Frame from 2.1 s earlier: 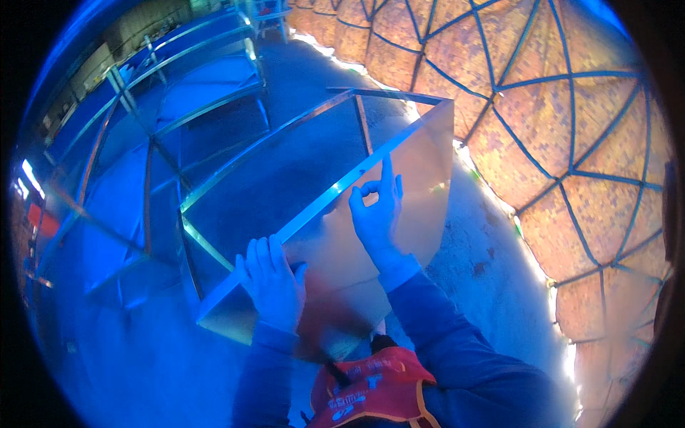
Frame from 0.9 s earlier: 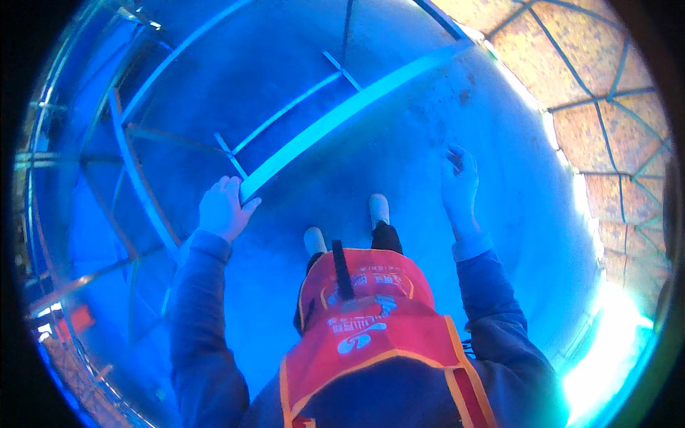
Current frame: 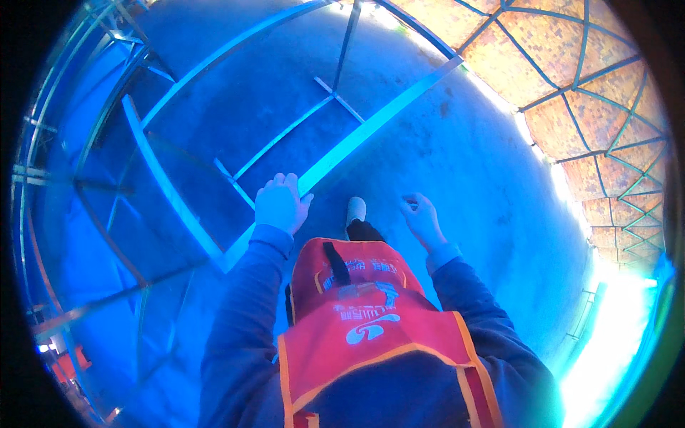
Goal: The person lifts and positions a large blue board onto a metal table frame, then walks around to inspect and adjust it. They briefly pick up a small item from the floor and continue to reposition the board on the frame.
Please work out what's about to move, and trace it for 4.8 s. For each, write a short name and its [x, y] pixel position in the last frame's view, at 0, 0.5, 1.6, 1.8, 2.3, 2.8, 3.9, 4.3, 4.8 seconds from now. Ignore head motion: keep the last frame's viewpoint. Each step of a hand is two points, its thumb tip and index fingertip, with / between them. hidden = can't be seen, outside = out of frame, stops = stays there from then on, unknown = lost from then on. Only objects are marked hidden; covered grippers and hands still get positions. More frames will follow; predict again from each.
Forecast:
metal table with tubular frame and flat top: [278, 139] [275, 146] [274, 131] [267, 128] [276, 107] [278, 104] [283, 92] stops
left hand: [309, 196]/[291, 184] [308, 197]/[291, 186] [298, 194]/[280, 182] [289, 193]/[270, 181] [257, 182]/[244, 169] [343, 105]/[331, 86] [364, 49]/[356, 36] [413, 15]/[408, 13] [374, 9]/[372, 11]
right hand: [402, 205]/[405, 197] [404, 220]/[409, 213] [435, 254]/[436, 252] [448, 267]/[448, 267] [468, 195]/[467, 196] [491, 180]/[490, 182] [475, 94]/[475, 99] [473, 33]/[472, 37] outside

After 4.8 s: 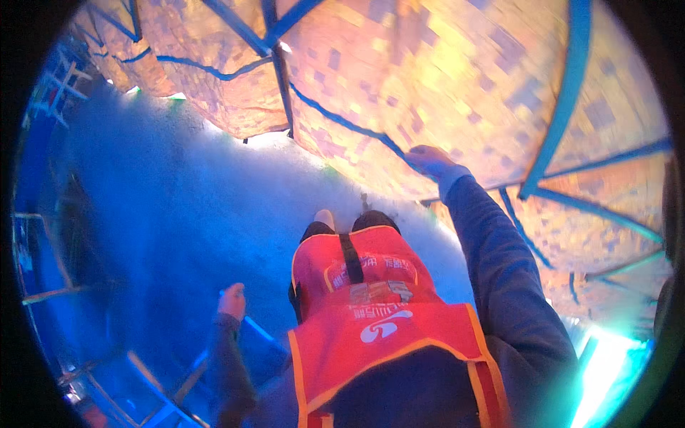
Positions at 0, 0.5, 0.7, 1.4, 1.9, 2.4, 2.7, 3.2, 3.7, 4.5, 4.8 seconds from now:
left hand: [239, 293]/[240, 286] [251, 315]/[251, 308] [260, 309]/[259, 300] [297, 307]/[292, 300] [372, 328]/[364, 326] [421, 348]/[413, 349] [425, 372]/[422, 372] [449, 348]/[450, 344] [455, 379]/[454, 378] outside outside
right hand: [407, 153]/[412, 151] [432, 89]/[455, 78] [426, 89]/[445, 78] [433, 89]/[445, 80] [373, 164]/[377, 164] [340, 226]/[344, 223] [294, 362]/[296, 357] outside outside outside outside

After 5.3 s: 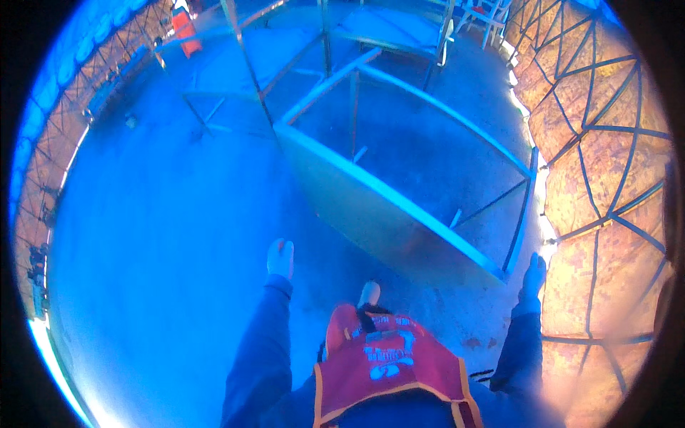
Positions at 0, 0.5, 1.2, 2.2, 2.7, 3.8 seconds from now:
metal table with tubular frame and flat top: [407, 182] [407, 182] [400, 171] [225, 263] outside hidden
left hand: [289, 246]/[281, 242] [268, 164]/[266, 164] [283, 132]/[286, 139] [169, 413]/[179, 403] unknown
right hand: [535, 254]/[537, 254] [517, 266]/[507, 269] [514, 248]/[508, 254] [284, 183]/[291, 188] [135, 405]/[142, 398] unknown

